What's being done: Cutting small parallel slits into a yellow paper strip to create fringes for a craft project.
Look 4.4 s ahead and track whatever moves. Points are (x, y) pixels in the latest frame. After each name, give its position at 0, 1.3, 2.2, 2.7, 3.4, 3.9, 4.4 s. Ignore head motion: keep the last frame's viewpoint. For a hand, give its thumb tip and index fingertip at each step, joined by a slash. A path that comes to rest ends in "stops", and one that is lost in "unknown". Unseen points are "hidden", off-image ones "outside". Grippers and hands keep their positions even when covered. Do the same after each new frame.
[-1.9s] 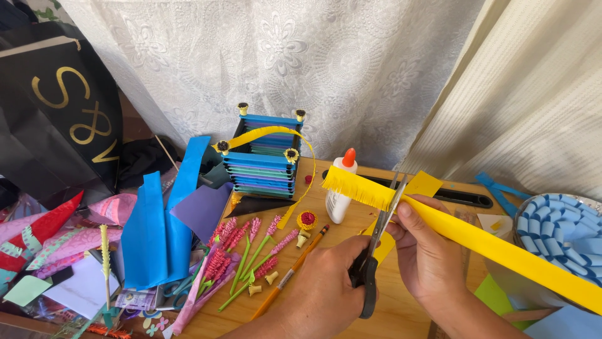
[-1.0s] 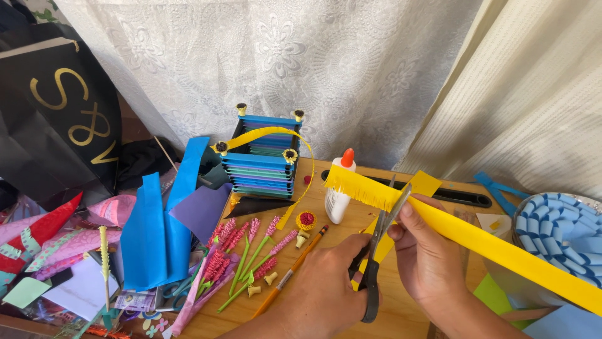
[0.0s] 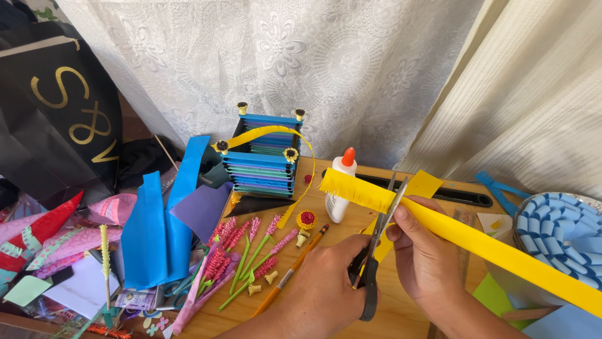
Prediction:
left hand: (364, 287)/(365, 272) (364, 286)/(368, 268) (358, 286)/(365, 260) (362, 288)/(365, 261) (357, 283)/(360, 269) stops

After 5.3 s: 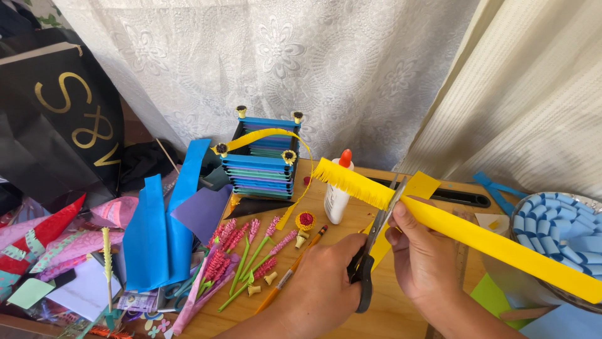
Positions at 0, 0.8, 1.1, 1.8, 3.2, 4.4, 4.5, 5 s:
wide yellow paper strip with fringe: (456, 229) (450, 226) (452, 227) (451, 224) (450, 221) (434, 223) stops
left hand: (353, 279)/(357, 267) (358, 287)/(357, 271) (359, 289)/(363, 265) (357, 284)/(359, 269) (356, 283)/(361, 267) (360, 286)/(368, 233) (360, 283)/(370, 232) (352, 281)/(369, 241)
right hand: (396, 207)/(407, 200) (392, 210)/(404, 203) (394, 210)/(403, 205) (396, 208)/(405, 202) (397, 208)/(405, 201) (397, 216)/(395, 202) stops

